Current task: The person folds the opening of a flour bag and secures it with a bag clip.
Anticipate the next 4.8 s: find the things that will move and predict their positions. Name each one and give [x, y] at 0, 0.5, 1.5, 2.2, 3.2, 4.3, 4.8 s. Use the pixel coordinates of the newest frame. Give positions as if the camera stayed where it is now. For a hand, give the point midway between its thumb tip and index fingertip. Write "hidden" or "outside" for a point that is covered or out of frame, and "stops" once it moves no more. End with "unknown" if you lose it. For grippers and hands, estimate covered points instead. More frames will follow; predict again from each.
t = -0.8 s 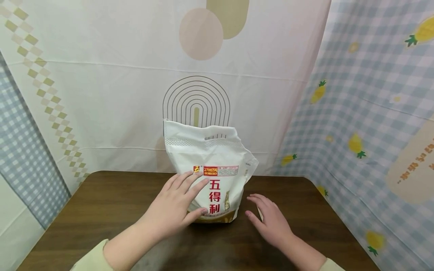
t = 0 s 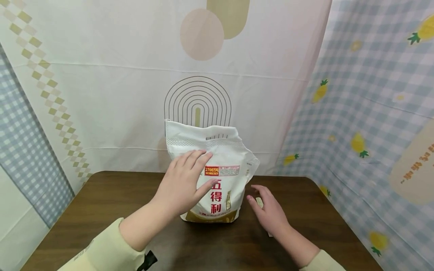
left hand: [216, 167] [221, 151] [225, 133] [222, 138] [220, 141] [230, 145] [222, 144]
right hand: [250, 191] [252, 183] [252, 174] [249, 168] [251, 179] [249, 164] [245, 162]

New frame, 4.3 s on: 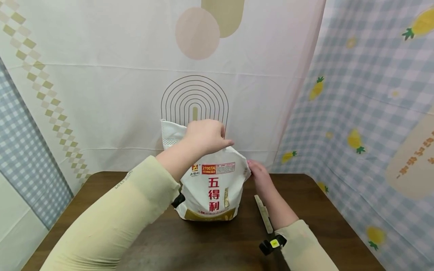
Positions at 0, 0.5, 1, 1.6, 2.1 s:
left hand: [228, 143] [220, 143] stops
right hand: [247, 162] [243, 160] [236, 163] [236, 163] [241, 169]

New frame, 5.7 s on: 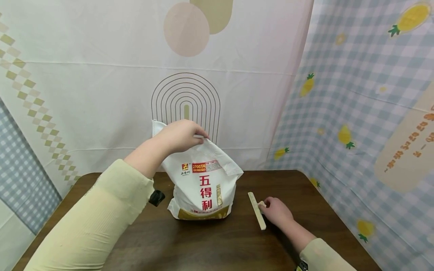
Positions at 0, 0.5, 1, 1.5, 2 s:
right hand: [264, 205] [262, 201] [262, 199] [262, 199] [263, 195]

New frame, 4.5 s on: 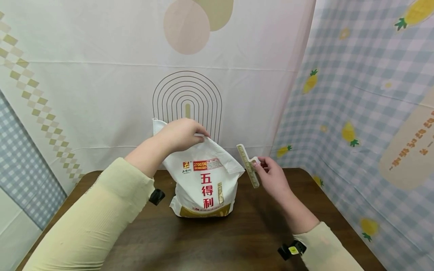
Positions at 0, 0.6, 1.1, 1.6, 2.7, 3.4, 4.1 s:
cream bag clip: [249, 166] [244, 160] [243, 150] [240, 149] [230, 153] [228, 154] [225, 155]
right hand: [256, 161] [252, 157] [253, 148] [250, 147] [238, 151] [236, 151] [232, 152]

